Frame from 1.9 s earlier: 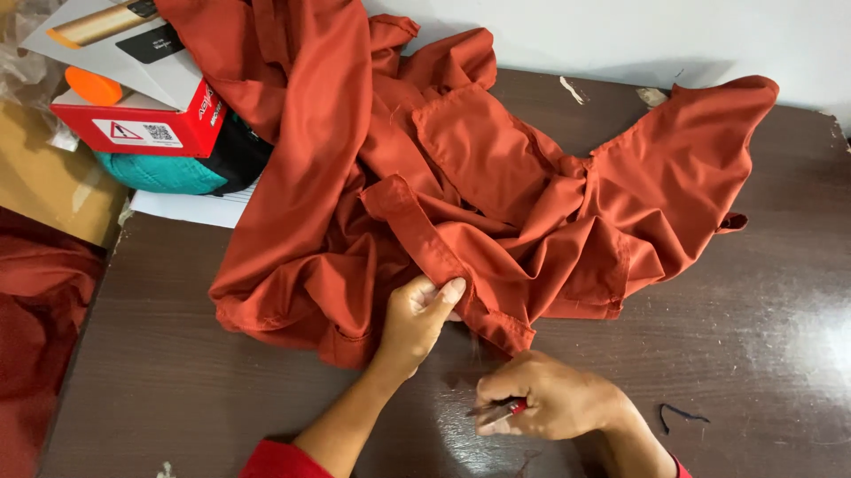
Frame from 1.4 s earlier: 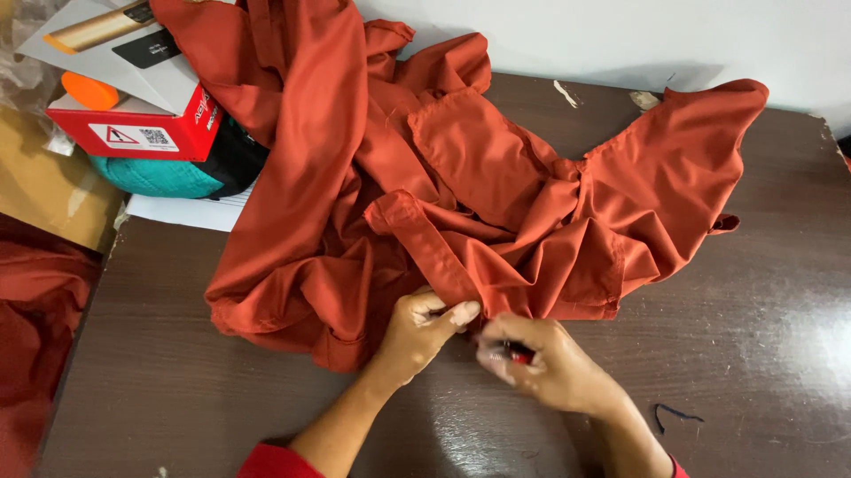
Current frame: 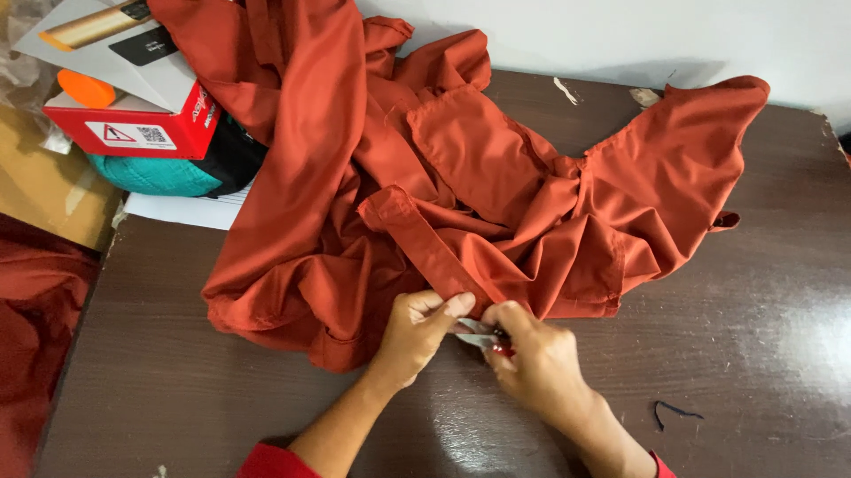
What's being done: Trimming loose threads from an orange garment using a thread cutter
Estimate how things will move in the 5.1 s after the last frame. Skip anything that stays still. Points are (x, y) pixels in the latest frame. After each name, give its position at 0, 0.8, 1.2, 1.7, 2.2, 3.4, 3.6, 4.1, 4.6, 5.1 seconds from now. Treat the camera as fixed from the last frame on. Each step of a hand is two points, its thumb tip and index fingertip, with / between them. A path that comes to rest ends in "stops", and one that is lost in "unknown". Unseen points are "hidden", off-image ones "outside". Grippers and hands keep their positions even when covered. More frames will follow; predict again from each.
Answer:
red-handled thread cutter: (487, 337) (503, 317) (521, 311) (531, 337) (518, 333) (539, 324) (535, 318) (528, 342) (486, 439) (516, 322)
left hand: (469, 299)/(451, 325) (446, 279)/(453, 292) (452, 284)/(462, 296) (455, 288)/(460, 298) (484, 312)/(481, 308) (438, 271)/(451, 268) (444, 280)/(452, 276) (473, 301)/(475, 320) (452, 285)/(449, 279) (466, 302)/(445, 333)
right hand: (493, 354)/(488, 325) (497, 328)/(507, 307) (501, 322)/(510, 314) (494, 330)/(506, 342) (504, 333)/(501, 326) (504, 327)/(505, 303) (506, 315)/(507, 319) (489, 367)/(505, 325) (455, 472)/(475, 455) (503, 331)/(522, 316)

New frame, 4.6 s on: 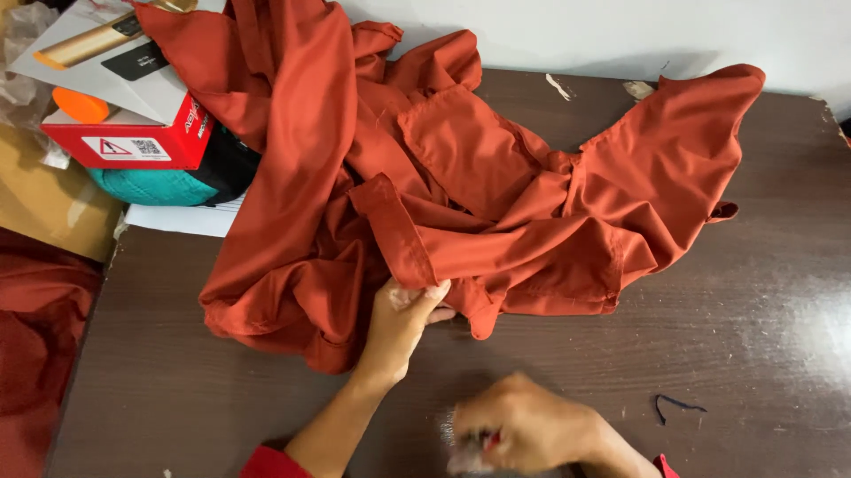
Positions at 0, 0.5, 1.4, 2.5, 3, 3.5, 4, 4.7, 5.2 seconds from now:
red-handled thread cutter: (481, 437) (509, 319) (484, 438) (557, 296) (525, 326) (508, 347) (608, 277) (539, 279) (492, 343)
left hand: (446, 284)/(443, 278) (458, 301)/(438, 332) (445, 288)/(443, 325) (470, 312)/(473, 321) (460, 296)/(460, 303) (454, 290)/(470, 296) (487, 331)/(497, 319) (468, 311)/(472, 317) (444, 310)/(475, 295)
right hand: (451, 470)/(471, 452) (496, 328)/(514, 313) (492, 442)/(480, 442) (526, 287)/(529, 305) (516, 309)/(497, 325) (503, 325)/(486, 356) (576, 289)/(574, 307) (521, 283)/(515, 284) (485, 322)/(465, 347)

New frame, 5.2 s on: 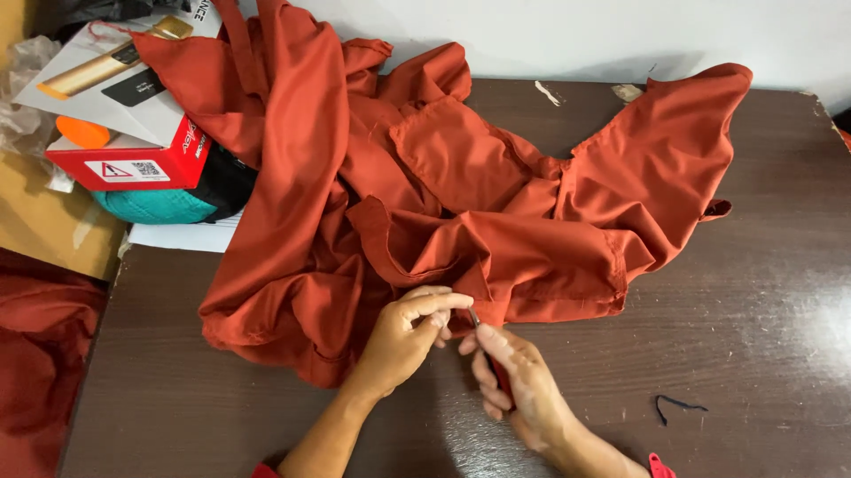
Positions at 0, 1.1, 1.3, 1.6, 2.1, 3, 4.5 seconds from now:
red-handled thread cutter: (488, 348) (480, 352) (480, 352) (480, 350) (507, 337) (498, 368) (503, 323)
left hand: (440, 316)/(470, 301) (447, 319)/(474, 303) (449, 319)/(473, 302) (443, 316)/(470, 300) (465, 319)/(476, 312) (451, 302)/(463, 286) (460, 307)/(475, 293)
right hand: (480, 328)/(462, 353) (469, 328)/(458, 360) (468, 327)/(459, 361) (470, 333)/(464, 357) (479, 329)/(491, 315) (474, 378)/(476, 370) (494, 328)/(503, 319)

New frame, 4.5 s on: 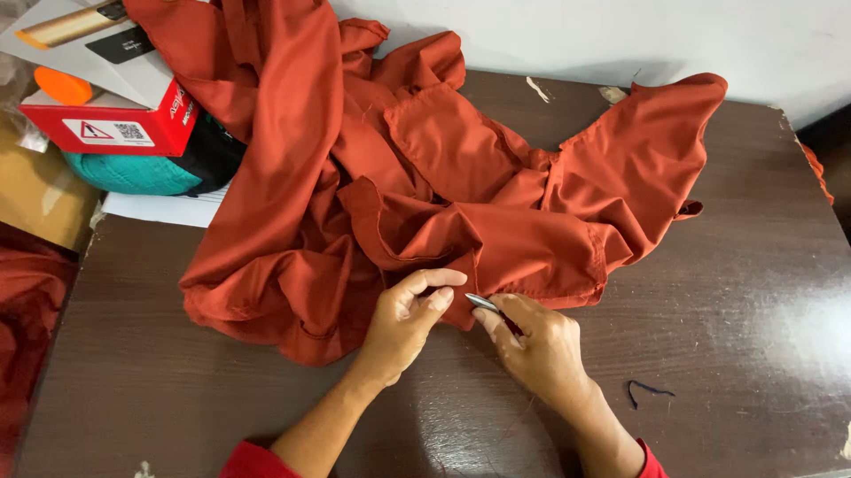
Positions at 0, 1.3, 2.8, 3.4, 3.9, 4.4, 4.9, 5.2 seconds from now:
red-handled thread cutter: (491, 309) (584, 259) (599, 277) (521, 338) (513, 354) (480, 346) (488, 336) (488, 336)
left hand: (450, 292)/(465, 279) (435, 285)/(400, 282) (421, 273)/(404, 259) (494, 320)/(497, 310) (485, 314)/(491, 309) (455, 293)/(456, 298) stops
right hand: (482, 314)/(490, 306) (566, 253)/(583, 233) (571, 292)/(566, 300) (493, 345)/(491, 354) (482, 352)/(492, 356) (481, 318)/(445, 352) (487, 309)/(465, 342) (485, 311)/(465, 345)

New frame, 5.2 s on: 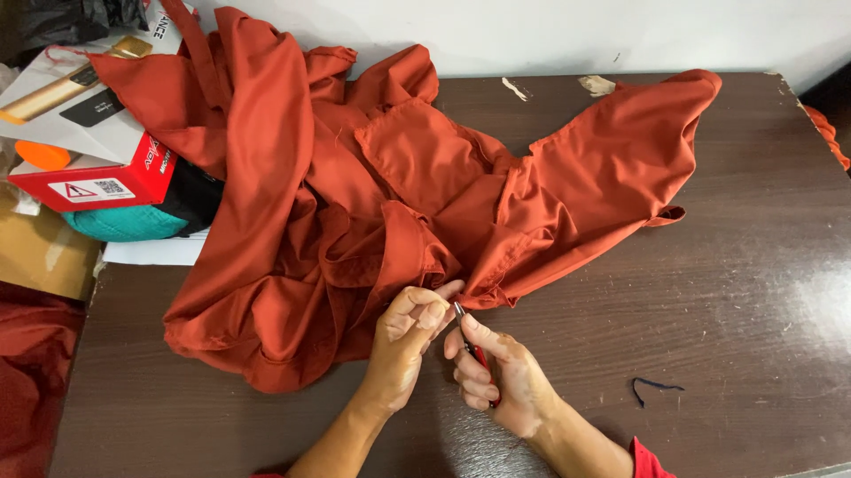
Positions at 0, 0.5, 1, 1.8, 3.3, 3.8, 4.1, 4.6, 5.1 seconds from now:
orange garment: (404, 214) (402, 213) (401, 213) (403, 217) (406, 214) (406, 215) (396, 215) (398, 223) (374, 233)
red-handled thread cutter: (472, 343) (526, 322) (514, 300) (477, 376) (509, 358) (513, 358) (516, 359) (498, 344) (495, 342)
left hand: (439, 306)/(440, 312) (415, 303)/(424, 331) (418, 295)/(425, 324) (455, 308)/(463, 318) (466, 371)/(474, 323) (450, 363)/(455, 372) outside (339, 403)/(337, 355) (414, 324)/(419, 303)
right hand: (467, 317)/(450, 354) (528, 304)/(489, 325) (489, 307)/(491, 314) (446, 390)/(457, 397) (499, 368)/(527, 365) (501, 378)/(502, 353) (497, 380)/(511, 366) (471, 341)/(472, 342) (465, 323)/(459, 315)

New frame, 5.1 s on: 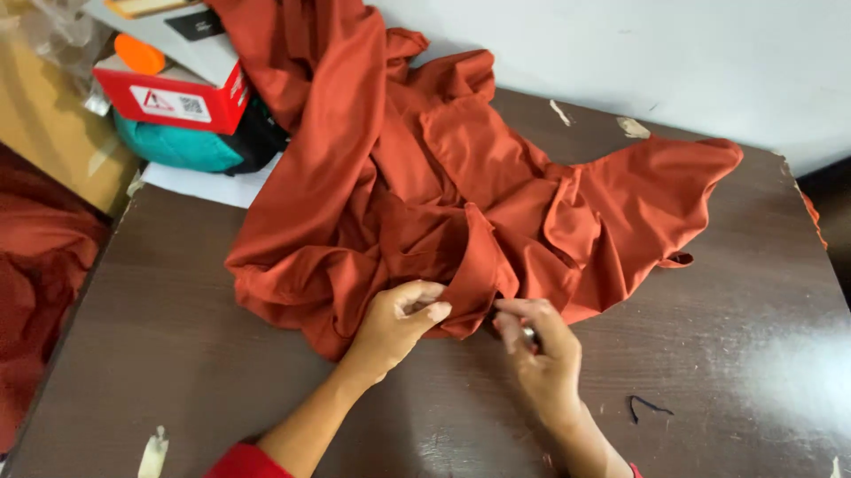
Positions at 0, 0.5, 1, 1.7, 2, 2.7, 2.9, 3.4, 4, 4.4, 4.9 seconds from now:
orange garment: (455, 207) (425, 208) (439, 198) (451, 208) (456, 202) (470, 209) (467, 207) (474, 201) (475, 188) (474, 186) (481, 190)
red-handled thread cutter: (529, 335) (481, 326) (500, 343) (529, 294) (540, 289) (566, 271) (596, 297) (504, 354) (496, 332) (485, 335) (495, 401)
left hand: (448, 306)/(450, 288) (444, 314)/(453, 294) (444, 319)/(454, 307) (368, 248)/(357, 217) (403, 272)/(408, 257) (405, 284)/(413, 296) (408, 294)/(418, 299) (442, 310)/(443, 322) (442, 306)/(435, 333) (450, 314)/(440, 340) (431, 301)/(426, 325)
right hand: (502, 313)/(498, 303) (460, 314)/(456, 323) (466, 343)/(469, 333) (520, 300)/(537, 256) (532, 295)/(544, 254) (542, 268)/(539, 274) (568, 270)/(582, 260) (472, 344)/(476, 352) (477, 344)/(487, 320) (472, 343)/(485, 329) (480, 390)/(466, 373)

